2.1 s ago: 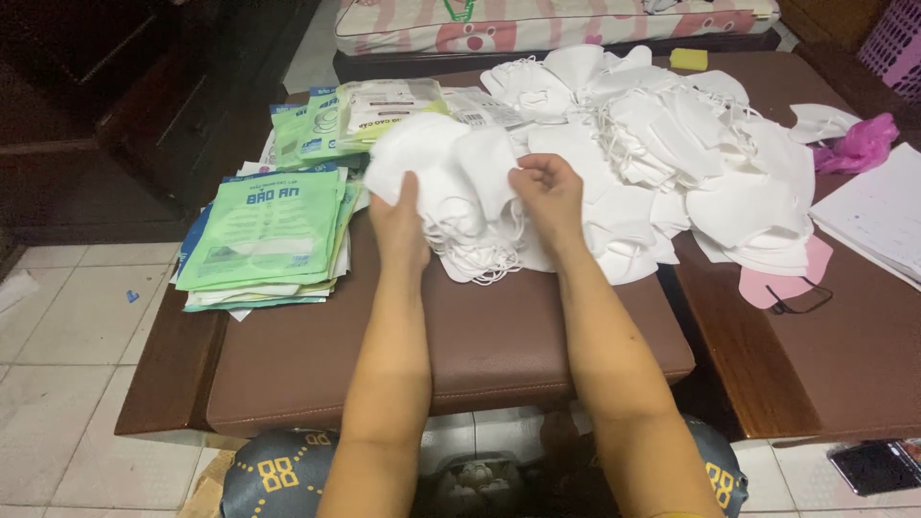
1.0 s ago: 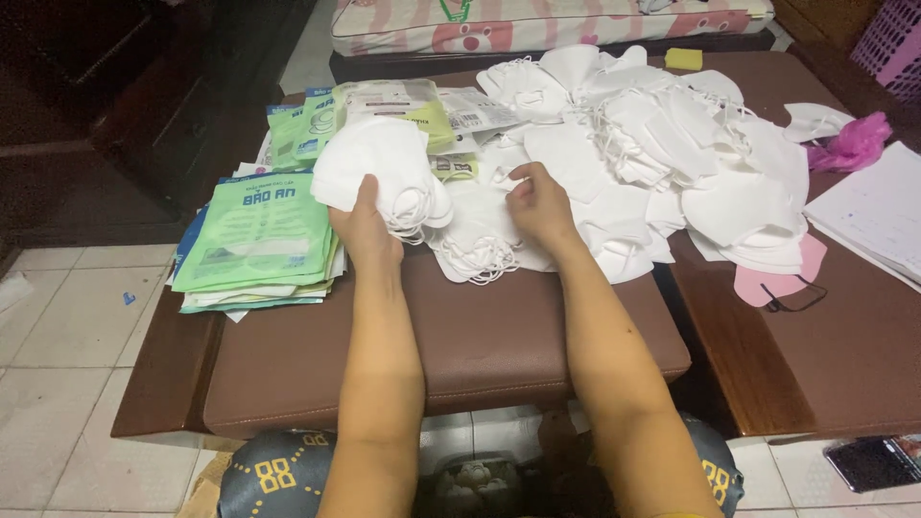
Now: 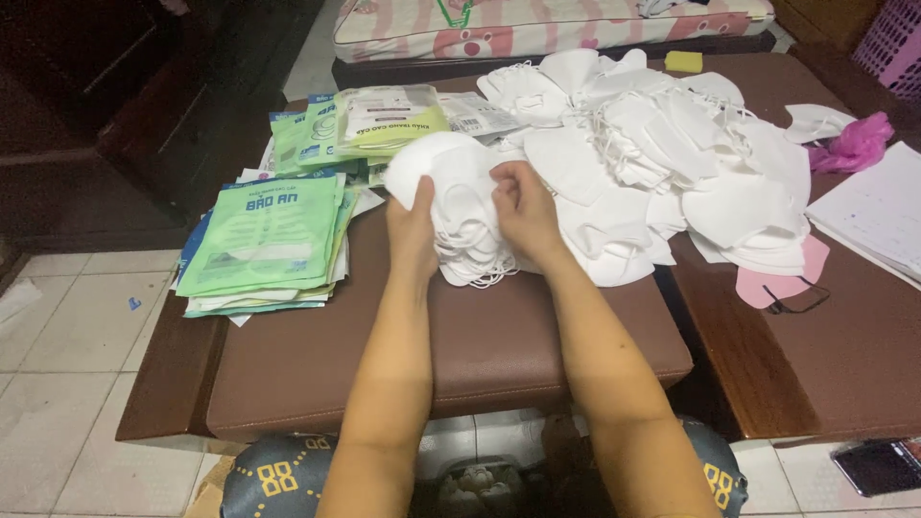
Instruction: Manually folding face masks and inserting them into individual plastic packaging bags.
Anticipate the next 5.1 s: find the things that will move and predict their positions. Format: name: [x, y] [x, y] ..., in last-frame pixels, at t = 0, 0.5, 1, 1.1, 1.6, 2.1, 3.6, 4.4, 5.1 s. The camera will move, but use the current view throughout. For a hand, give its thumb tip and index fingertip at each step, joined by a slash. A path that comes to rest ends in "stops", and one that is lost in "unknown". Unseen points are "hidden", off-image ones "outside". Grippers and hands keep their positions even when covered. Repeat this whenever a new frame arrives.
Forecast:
stack of white face masks: [443, 183] [405, 183] [420, 188] [420, 186] [423, 187] [463, 189] [424, 183] [441, 193] [407, 178]
left hand: [433, 173]/[413, 171] [389, 182]/[310, 165] [397, 189]/[387, 157] [400, 195]/[415, 185] [408, 186]/[409, 175] [427, 185]/[440, 193] [394, 184]/[345, 148] [422, 187]/[424, 174] [374, 176]/[372, 172]
right hand: [500, 193]/[494, 175] [494, 211]/[506, 184] [489, 221]/[503, 201] [492, 214]/[506, 191] [531, 161]/[540, 147] [547, 153]/[545, 147] [490, 220]/[507, 191] [537, 156]/[547, 149] [498, 220]/[509, 192]

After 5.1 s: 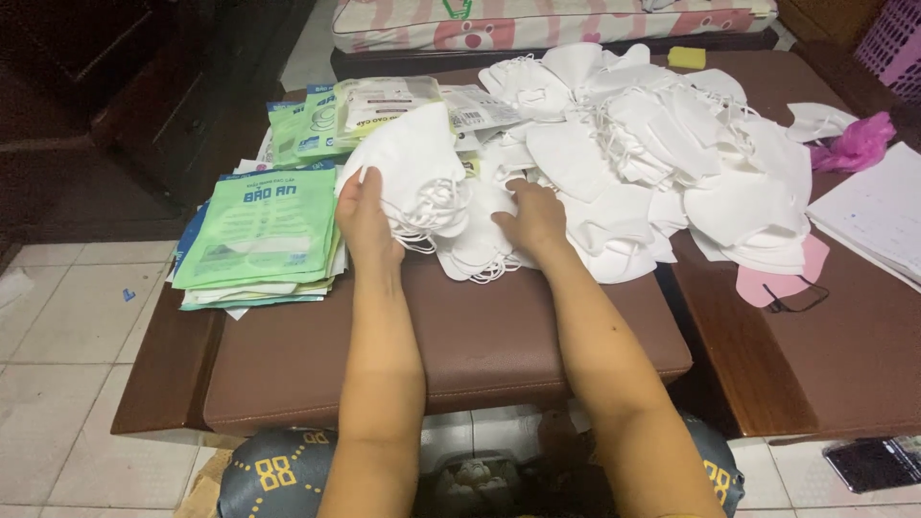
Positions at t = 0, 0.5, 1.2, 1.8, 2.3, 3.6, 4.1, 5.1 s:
stack of white face masks: [407, 170] [439, 189] [451, 199] [471, 193] [476, 174] [462, 190] [441, 178] [436, 176]
left hand: [374, 168]/[372, 164] [405, 178]/[383, 154] [418, 187]/[388, 163] [475, 249]/[449, 197] [483, 211]/[443, 157] [462, 203]/[449, 181] [428, 163]/[435, 161] [420, 157]/[439, 157]
right hand: [498, 215]/[509, 187] [575, 146]/[580, 144] [520, 203]/[501, 147] [475, 214]/[489, 184] [465, 216]/[478, 179] [470, 224]/[489, 174] [491, 186]/[494, 157] [476, 215]/[507, 128]

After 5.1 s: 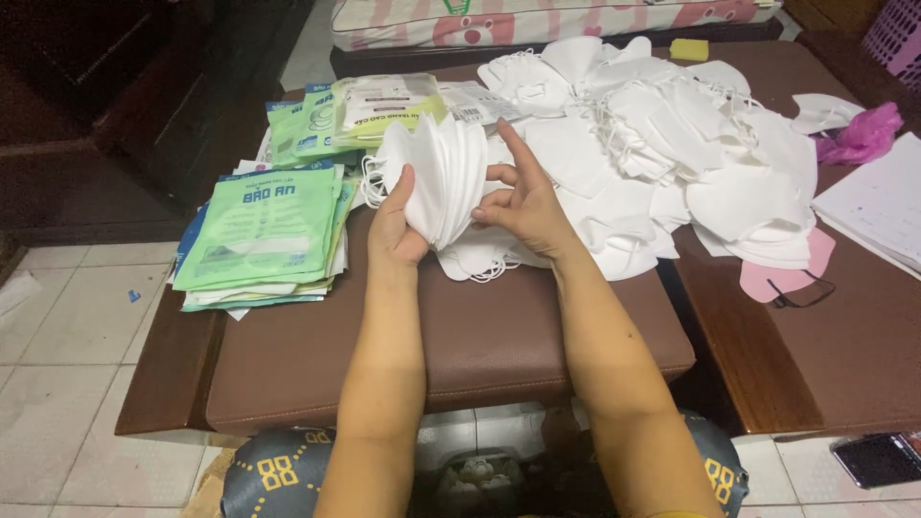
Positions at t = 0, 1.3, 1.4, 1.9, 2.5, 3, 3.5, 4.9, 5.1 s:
right hand: [474, 215]/[504, 125] [485, 178]/[485, 165] [485, 181]/[492, 150] [479, 182]/[485, 162] [481, 184]/[490, 158] [480, 185]/[485, 163] [483, 182]/[485, 165] [475, 189]/[484, 162] [473, 190]/[483, 162]

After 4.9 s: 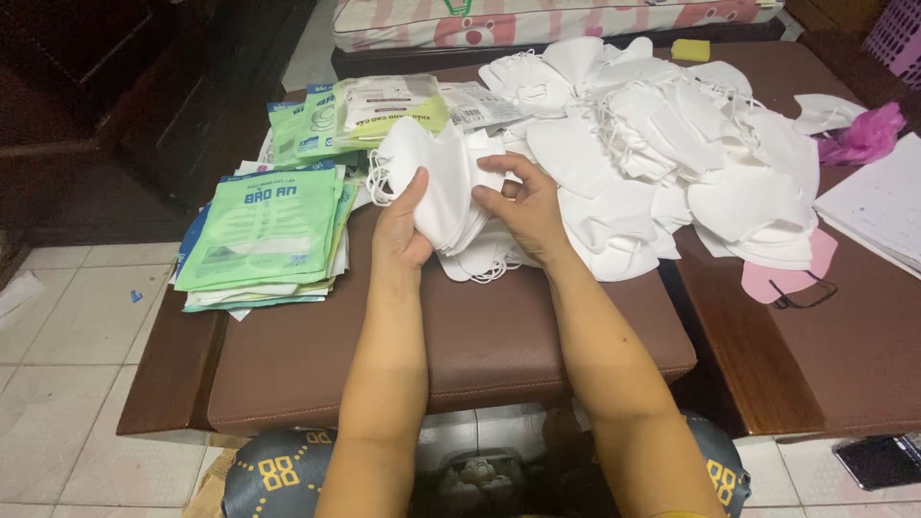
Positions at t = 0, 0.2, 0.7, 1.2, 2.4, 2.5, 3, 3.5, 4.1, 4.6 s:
stack of white face masks: [440, 180] [440, 180] [442, 180] [441, 180] [468, 169] [474, 166] [491, 153] [553, 117] [562, 112] [567, 97]
small pile of white face masks: [485, 256] [485, 256] [485, 256] [485, 256] [485, 256] [485, 256] [485, 256] [485, 256] [503, 228] [526, 180]
left hand: [430, 169]/[435, 162] [429, 167]/[435, 161] [430, 167]/[439, 160] [428, 169]/[436, 160] [437, 180]/[397, 157] [388, 180]/[365, 160] [370, 218]/[343, 193] [340, 258]/[321, 235] [475, 214]/[427, 181] [559, 201]/[517, 177]
right hand: [475, 189]/[484, 163] [473, 190]/[483, 162] [482, 179]/[492, 146] [482, 181]/[487, 153] [477, 196]/[487, 170] [487, 194]/[497, 166] [499, 182]/[512, 157] [552, 147]/[569, 130] [557, 144]/[572, 126] [562, 136]/[590, 116]

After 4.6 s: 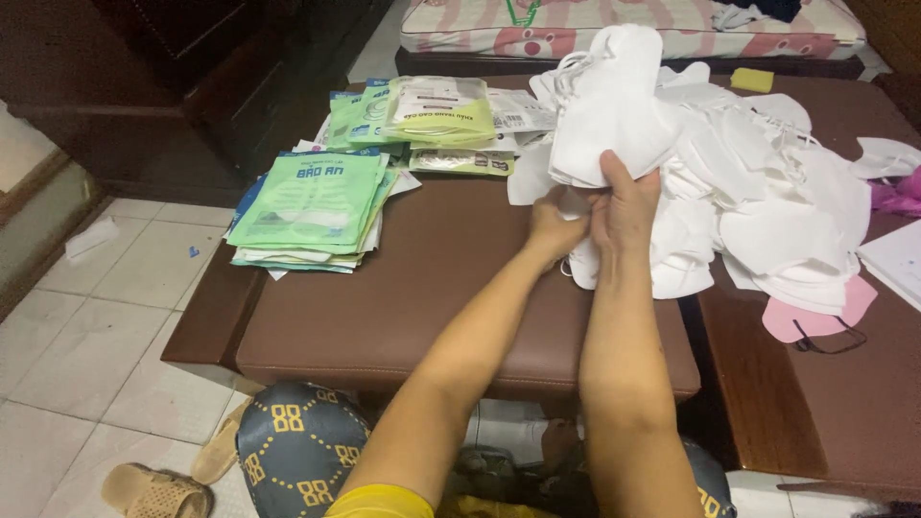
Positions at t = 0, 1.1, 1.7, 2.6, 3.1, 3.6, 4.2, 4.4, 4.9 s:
stack of white face masks: [612, 109] [584, 138] [582, 138] [573, 141] [516, 202] [536, 193] hidden hidden hidden
green Bao An mask bag: [309, 201] [300, 207] [296, 209] [445, 235] [409, 211] [444, 204] [449, 179] [457, 185] [449, 256]
left hand: [590, 210]/[553, 184] [380, 206]/[344, 194] [343, 211]/[344, 220] [466, 274]/[466, 263] [456, 191]/[455, 173] [501, 198]/[495, 184] [525, 206]/[522, 184] [518, 211]/[515, 190] [512, 235]/[507, 222]
right hand: [601, 147]/[633, 131] [579, 165]/[599, 151] [578, 164]/[597, 150] [570, 171]/[586, 150] [532, 216]/[534, 201] [537, 201]/[538, 190] [494, 218]/[499, 210] [487, 227]/[488, 211] [498, 266]/[492, 262]

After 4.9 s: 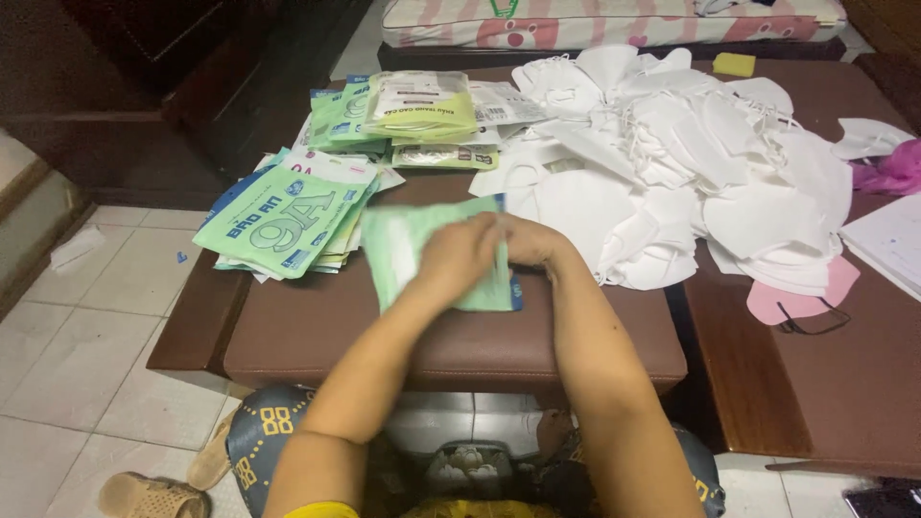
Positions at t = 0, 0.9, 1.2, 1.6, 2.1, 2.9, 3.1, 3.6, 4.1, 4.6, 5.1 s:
green Bao An mask bag: [436, 256] [426, 308] [423, 301] [434, 312] [425, 310] [412, 327] stops
yellow-green mask packet: [420, 102] [420, 102] [420, 102] [416, 101] [425, 99] [451, 248] [454, 250] [458, 258] stops
green Bao An 9A mask packet: [354, 109] [354, 109] [354, 109] [354, 109] [354, 109] [354, 109] [354, 109] [354, 109] [393, 103] [371, 131] [379, 132]
white 9A mask packet: [502, 105] [502, 105] [502, 105] [502, 105] [502, 105] [502, 105] [502, 105] [502, 105] [479, 108] [457, 103] [478, 127]
left hand: [499, 232]/[495, 219] [444, 269]/[448, 255] [480, 302]/[485, 278] [466, 294]/[458, 274] [449, 287]/[438, 268] [412, 247]/[409, 240] [414, 252]/[405, 238] [354, 177]/[364, 171] [376, 157]/[392, 111] [350, 173]/[365, 155] [357, 170]/[376, 152]
right hand: [488, 263]/[482, 259] [513, 306]/[496, 297] [510, 290]/[499, 282] [459, 142]/[444, 106] [457, 124]/[456, 128] [464, 211]/[462, 199] [467, 236]/[460, 233] [535, 168]/[526, 150] [521, 130]/[501, 96] [448, 153]/[451, 115] [493, 190]/[470, 150]

